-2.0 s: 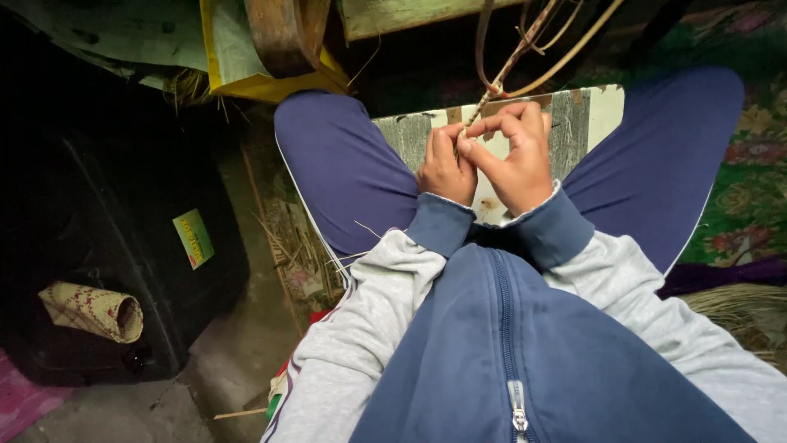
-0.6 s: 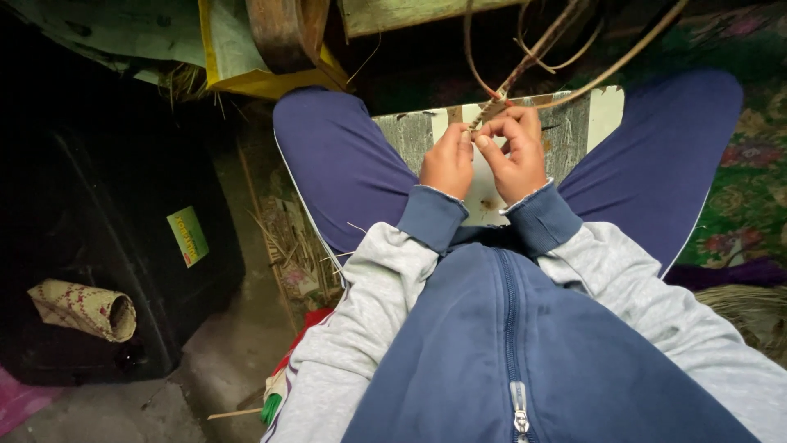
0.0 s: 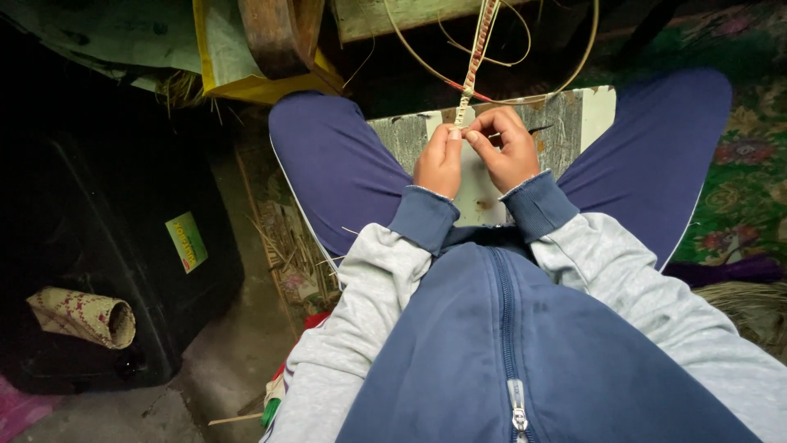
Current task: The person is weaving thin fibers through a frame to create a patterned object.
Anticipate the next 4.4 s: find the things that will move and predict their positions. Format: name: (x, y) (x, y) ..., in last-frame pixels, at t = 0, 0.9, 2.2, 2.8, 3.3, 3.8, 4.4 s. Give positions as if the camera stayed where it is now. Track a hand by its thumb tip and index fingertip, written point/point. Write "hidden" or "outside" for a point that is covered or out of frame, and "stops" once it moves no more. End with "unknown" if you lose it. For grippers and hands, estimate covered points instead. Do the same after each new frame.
wooden hoop frame with red woven strip: (484, 27) (526, 32) (575, 24) (562, 6) outside (450, 2) (446, 4)
left hand: (456, 133)/(464, 135) (464, 134)/(474, 131) (461, 139)/(469, 139) (477, 135)/(493, 137) (428, 125)/(441, 110) (467, 131)/(474, 130) (471, 126)/(472, 106)
right hand: (469, 133)/(472, 131) (483, 134)/(479, 129) (427, 153)/(429, 158) (475, 131)/(469, 120) (494, 126)/(481, 133) (467, 147)/(463, 154) (464, 151)/(467, 163)

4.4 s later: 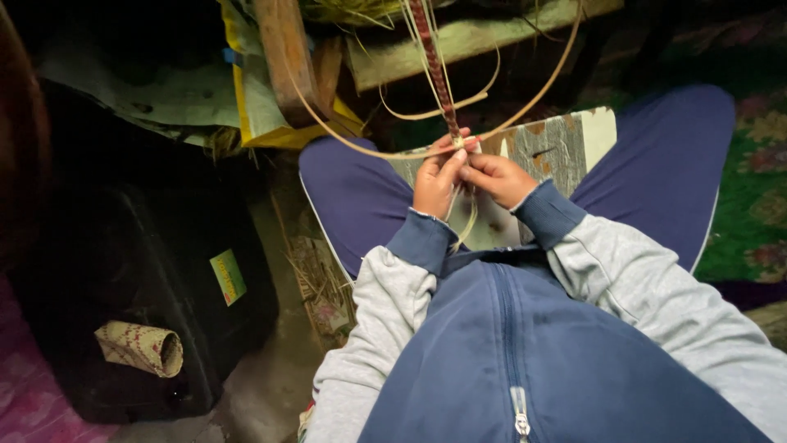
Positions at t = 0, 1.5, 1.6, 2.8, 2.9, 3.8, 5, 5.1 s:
wooden hoop frame with red woven strip: (429, 47) (409, 60) (409, 61) (413, 57) (413, 57) (437, 58) (464, 51) (479, 49)
left hand: (462, 149)/(462, 131) (426, 146)/(450, 146) (426, 146)/(450, 147) (442, 143)/(447, 155) (443, 142)/(448, 155) (451, 158)/(446, 169) (449, 172)/(428, 119) (487, 161)/(449, 116)
right hand: (459, 172)/(464, 184) (462, 147)/(475, 142) (462, 146)/(475, 142) (463, 143)/(484, 140) (464, 142)/(485, 140) (491, 143)/(518, 135) (445, 172)/(453, 145) (463, 157)/(465, 138)

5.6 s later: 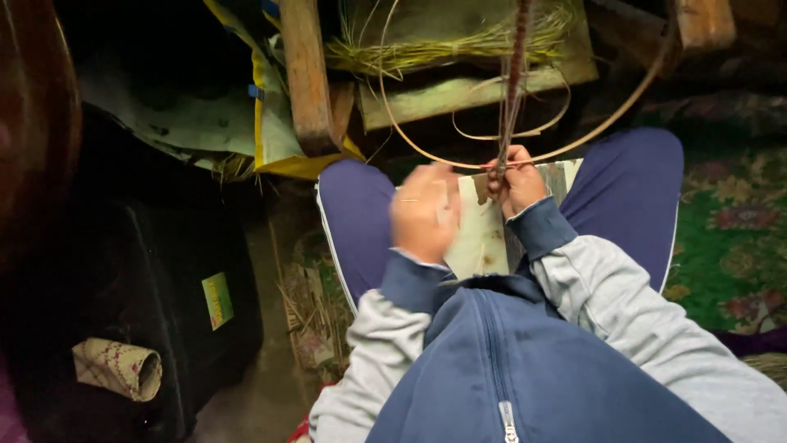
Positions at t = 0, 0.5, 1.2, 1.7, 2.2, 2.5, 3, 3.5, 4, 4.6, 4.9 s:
wooden hoop frame with red woven strip: (516, 55) (455, 67) (492, 49) (492, 53) stops
left hand: (461, 191)/(458, 173) (333, 186)/(323, 199) (323, 206)/(325, 208) (324, 206)/(324, 209) (320, 204)/(322, 203) (316, 208)/(323, 209) (317, 207)/(327, 220) (303, 210)/(320, 209) (310, 208)/(320, 204) (314, 204)/(321, 201) (320, 207)/(331, 218)

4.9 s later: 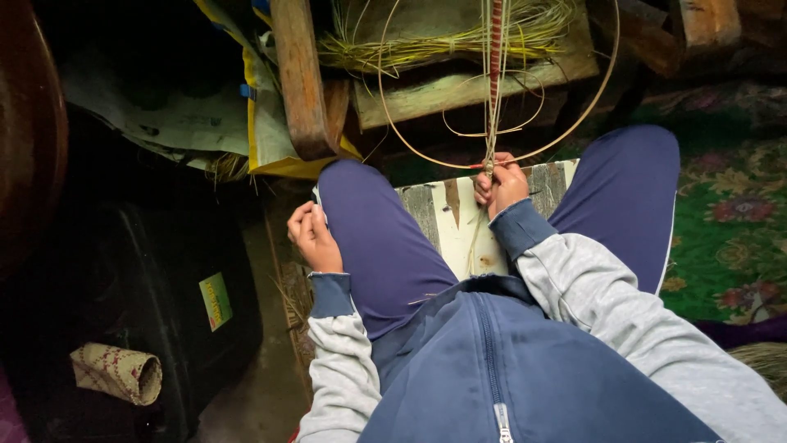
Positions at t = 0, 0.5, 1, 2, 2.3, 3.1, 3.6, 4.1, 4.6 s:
wooden hoop frame with red woven strip: (494, 57) (494, 59) (495, 58) (426, 93) (436, 96) (433, 99) (466, 178) (459, 222) (454, 209)
left hand: (318, 208)/(328, 219) (313, 204)/(323, 207) (313, 203)/(320, 200) (374, 191)/(371, 187) (414, 120)/(410, 105) (396, 44)/(416, 21) (475, 151)/(479, 151) (463, 193)/(458, 195) (482, 197)/(470, 161)
right hand: (491, 165)/(493, 156) (490, 165)/(492, 156) (491, 165)/(492, 156) (483, 178)/(478, 172) (492, 185)/(489, 175) (577, 190)/(576, 186) (591, 168)/(605, 137) (566, 168)/(577, 156) (528, 174)/(535, 161)

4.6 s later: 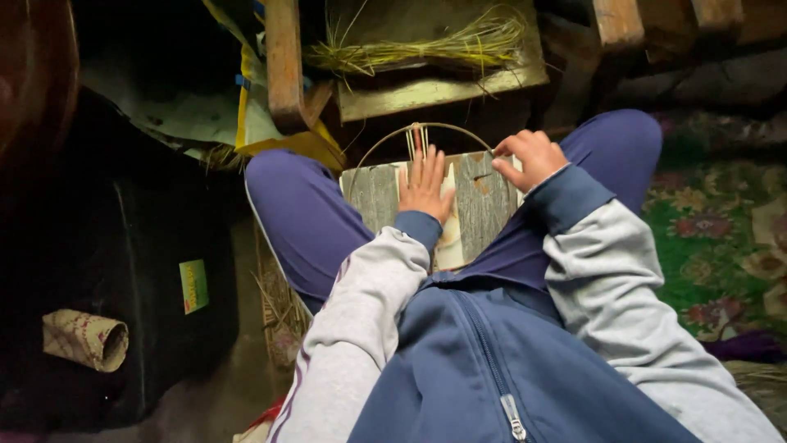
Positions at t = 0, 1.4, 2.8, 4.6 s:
wooden hoop frame with red woven strip: (428, 201) (436, 183) stops
bundle of yellow fibers: (418, 52) (436, 42) (543, 64) (308, 91)
left hand: (453, 189)/(442, 152) (459, 145)/(449, 122) (501, 179)/(494, 143) (301, 156)/(285, 132)
right hand: (494, 165)/(501, 154) (452, 52)/(430, 17) (544, 90)/outside outside

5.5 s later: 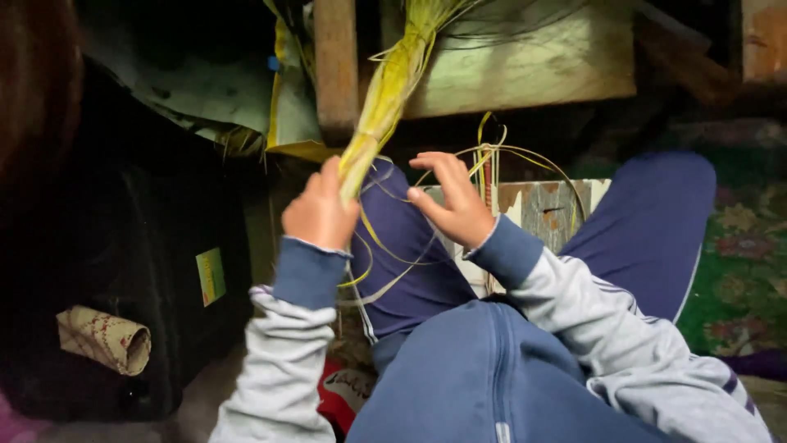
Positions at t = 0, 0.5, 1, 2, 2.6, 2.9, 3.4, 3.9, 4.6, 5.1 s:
bundle of yellow fibers: (387, 98) outside (435, 35) (476, 72) (445, 50) (433, 52) (453, 52) (460, 53) stops
left hand: (358, 200)/(338, 153) outside outside (386, 128)/(383, 105) (382, 91)/(425, 94) (393, 108)/(377, 113) (433, 136)/(448, 112) (429, 133)/(442, 113) (451, 127)/(446, 106) (434, 102)/(426, 99)
right hand: (413, 190)/(412, 161) (535, 193)/(530, 181) (547, 212)/(540, 202) (521, 25)/(555, 18) (480, 40)/(487, 19) (498, 104)/(502, 83) (489, 135)/(481, 124) (458, 109)/(457, 108) (456, 109)/(460, 114) (462, 97)/(464, 79)

